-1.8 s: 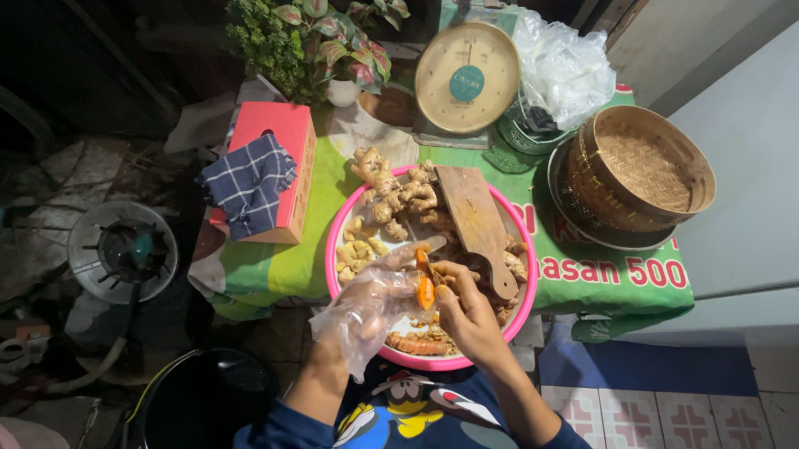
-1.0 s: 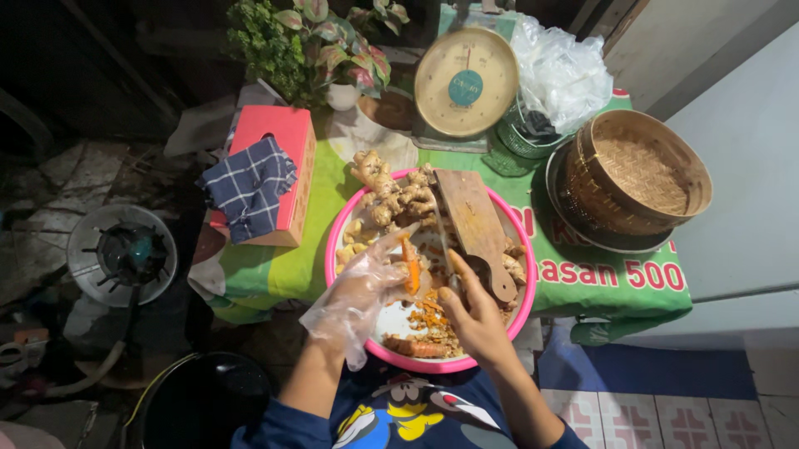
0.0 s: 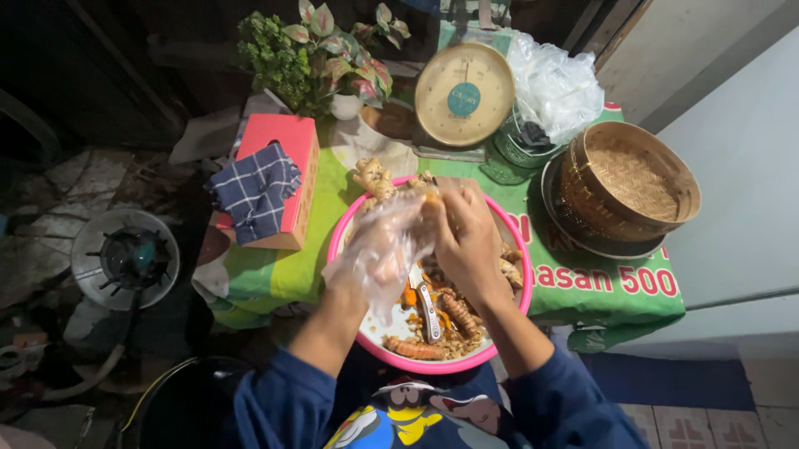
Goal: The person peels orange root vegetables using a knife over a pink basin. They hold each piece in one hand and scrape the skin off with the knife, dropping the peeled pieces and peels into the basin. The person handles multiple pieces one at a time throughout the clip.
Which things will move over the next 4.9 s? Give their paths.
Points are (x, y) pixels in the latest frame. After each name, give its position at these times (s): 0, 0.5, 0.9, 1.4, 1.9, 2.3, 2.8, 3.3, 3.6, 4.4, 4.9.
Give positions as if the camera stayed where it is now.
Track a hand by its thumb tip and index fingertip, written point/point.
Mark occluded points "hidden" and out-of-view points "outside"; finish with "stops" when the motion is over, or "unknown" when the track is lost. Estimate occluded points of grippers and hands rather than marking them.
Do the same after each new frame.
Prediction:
small kitchen knife: (426, 303) (426, 303) (426, 303) (426, 303) (426, 303) (426, 303) (426, 303) (426, 303) (426, 303) (426, 303) (411, 256)
clear plastic glove: (381, 252) (399, 241) (406, 225) (411, 219) (416, 215) (407, 229) (460, 210) (432, 230) (458, 250) (606, 165) (611, 164)
left hand: (414, 204)/(426, 197) (419, 209)/(435, 185) (389, 218)/(416, 188) (391, 239)/(412, 210) (403, 238)/(419, 211) (413, 236)/(422, 230) (431, 251)/(429, 223) (404, 238)/(407, 222) (439, 253)/(451, 241) (426, 238)/(427, 220) (399, 288)/(399, 269)
right hand: (437, 206)/(431, 197) (432, 160)/(430, 169) (464, 126)/(444, 137) (451, 163)/(440, 173) (449, 159)/(436, 163) (401, 195)/(407, 172) (482, 166)/(475, 166) (422, 239)/(427, 211) (456, 271)/(457, 214) (606, 190)/(616, 174) (411, 294)/(416, 261)

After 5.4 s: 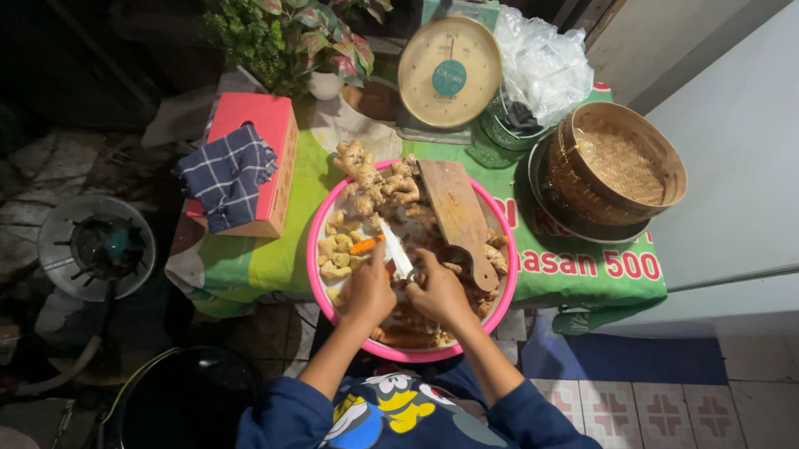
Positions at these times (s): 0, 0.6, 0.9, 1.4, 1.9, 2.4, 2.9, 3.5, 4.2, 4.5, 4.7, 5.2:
small kitchen knife: (399, 256) (456, 269) (480, 260) (464, 266) (467, 257) (474, 274) (455, 287) (440, 255) (452, 265) (447, 257) (442, 248) (426, 260)
orange turmeric root: hidden (402, 247) (377, 233) (384, 238) (393, 212) (417, 223) (406, 206) (400, 215) (411, 223) (413, 226) (411, 234) (396, 226)
left hand: (386, 281)/(382, 243) (392, 261)/(400, 234) (375, 254)/(374, 224) (380, 256)/(377, 242) (393, 215)/(395, 187) (408, 228)/(402, 176) (400, 229)/(387, 178) (393, 236)/(383, 190) (397, 248)/(399, 202) (400, 249)/(401, 205) (401, 245)/(399, 208) (384, 247)/(385, 203)
right hand: (412, 283)/(419, 250) (450, 269)/(441, 254) (482, 258)/(465, 244) (468, 261)/(448, 249) (453, 237)/(442, 208) (455, 247)/(450, 209) (434, 280)/(433, 235) (429, 277)/(424, 242) (435, 279)/(428, 247) (430, 278)/(427, 248) (427, 266)/(426, 237) (419, 280)/(413, 243)

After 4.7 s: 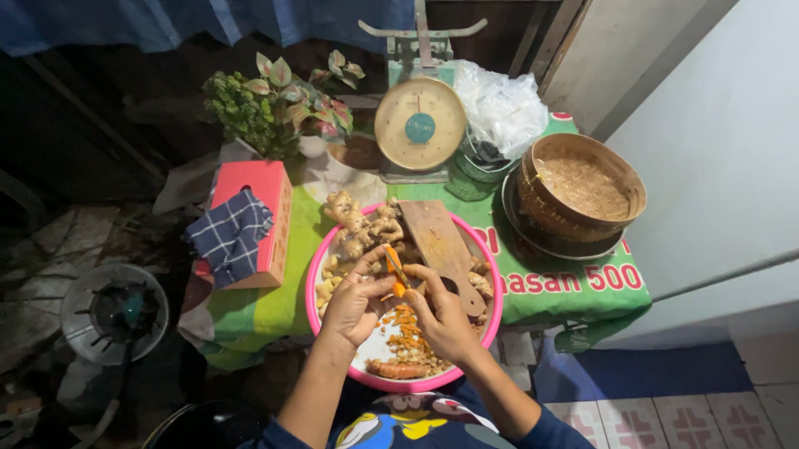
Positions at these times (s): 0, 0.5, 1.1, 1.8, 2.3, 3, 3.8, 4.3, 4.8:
small kitchen knife: (401, 274) (390, 288) (391, 282) (401, 280) (396, 282) (400, 285) (432, 300) (395, 289) (386, 292)
orange turmeric root: (396, 271) (382, 265) (388, 274) (395, 280) (392, 280) (394, 290) (378, 278) (375, 269) (379, 270)
left hand: (387, 281)/(384, 249) (372, 284)/(371, 246) (378, 288)/(380, 252) (386, 286)/(387, 257) (385, 287)/(389, 257) (385, 294)/(390, 268) (377, 286)/(378, 256) (370, 285)/(367, 245) (370, 287)/(370, 248)
right hand: (409, 296)/(407, 271) (401, 308)/(393, 277) (401, 303)/(396, 278) (407, 299)/(405, 269) (407, 301)/(403, 275) (409, 301)/(403, 272) (437, 276)/(412, 291) (409, 319)/(404, 286) (403, 319)/(398, 283)

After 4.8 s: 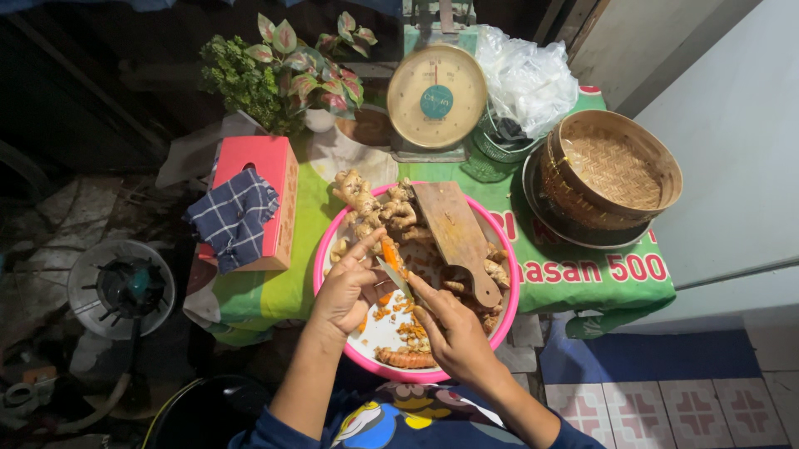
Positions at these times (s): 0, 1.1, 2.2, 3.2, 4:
small kitchen knife: (399, 282) (403, 277) (409, 265) (406, 272) (411, 278)
orange turmeric root: (391, 256) (403, 266) (410, 281) (404, 282) (403, 281)
left hand: (382, 274)/(382, 230) (396, 286)/(400, 242) (403, 288)/(408, 251) (401, 282)/(406, 249) (399, 283)/(406, 256)
right hand: (417, 312)/(413, 273) (416, 300)/(417, 273) (423, 288)/(420, 270) (420, 298)/(417, 264) (423, 299)/(419, 263)

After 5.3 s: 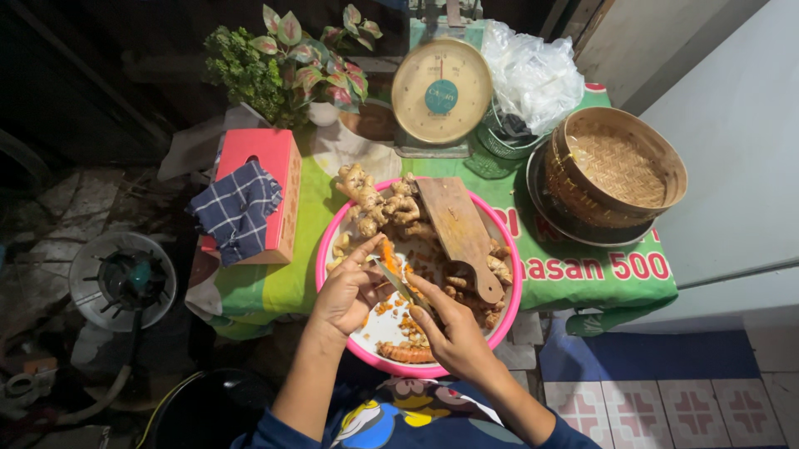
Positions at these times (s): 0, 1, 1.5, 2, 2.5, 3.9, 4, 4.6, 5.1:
orange turmeric root: (390, 258) (395, 264) (396, 264) (396, 263) (394, 263) (400, 264) (401, 265) (404, 270) (400, 273)
left hand: (376, 274)/(380, 238) (384, 268)/(389, 251) (384, 273)/(389, 248) (386, 276)/(388, 245) (385, 276)/(387, 243) (387, 286)/(395, 239) (393, 283)/(399, 240) stops
right hand: (412, 311)/(410, 275) (415, 310)/(411, 270) (413, 305)/(413, 269) (423, 297)/(411, 283) (415, 305)/(408, 275) (418, 304)/(412, 273) stops

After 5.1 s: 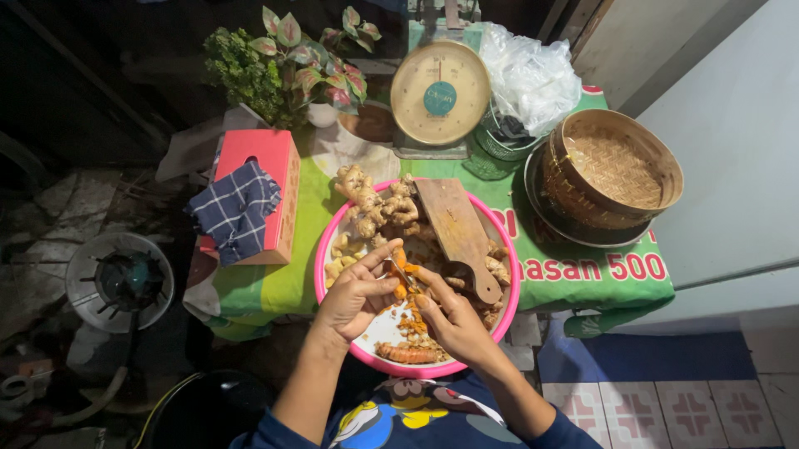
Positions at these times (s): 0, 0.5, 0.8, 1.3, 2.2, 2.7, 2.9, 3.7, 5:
small kitchen knife: (404, 278) (423, 281) (434, 277) (393, 285) (405, 282) (427, 279) (431, 282) (406, 274) (412, 270)
orange turmeric root: (399, 273) (404, 279) (394, 268) (389, 265) (401, 269) (411, 282) (405, 276) (406, 287) (409, 292)
left hand: (393, 281)/(399, 242) (396, 283)/(404, 246) (388, 274)/(393, 239) (379, 281)/(386, 241) (389, 283)/(401, 246) (400, 287)/(410, 251) (396, 287)/(406, 246) (401, 296)/(413, 256) (403, 300)/(415, 263)
right hand: (418, 298)/(410, 270) (433, 282)/(419, 272) (439, 278)/(428, 283) (410, 313)/(405, 276) (417, 305)/(411, 273) (433, 284)/(422, 272) (439, 284)/(422, 276) (419, 295)/(419, 271) (425, 293)/(421, 268)

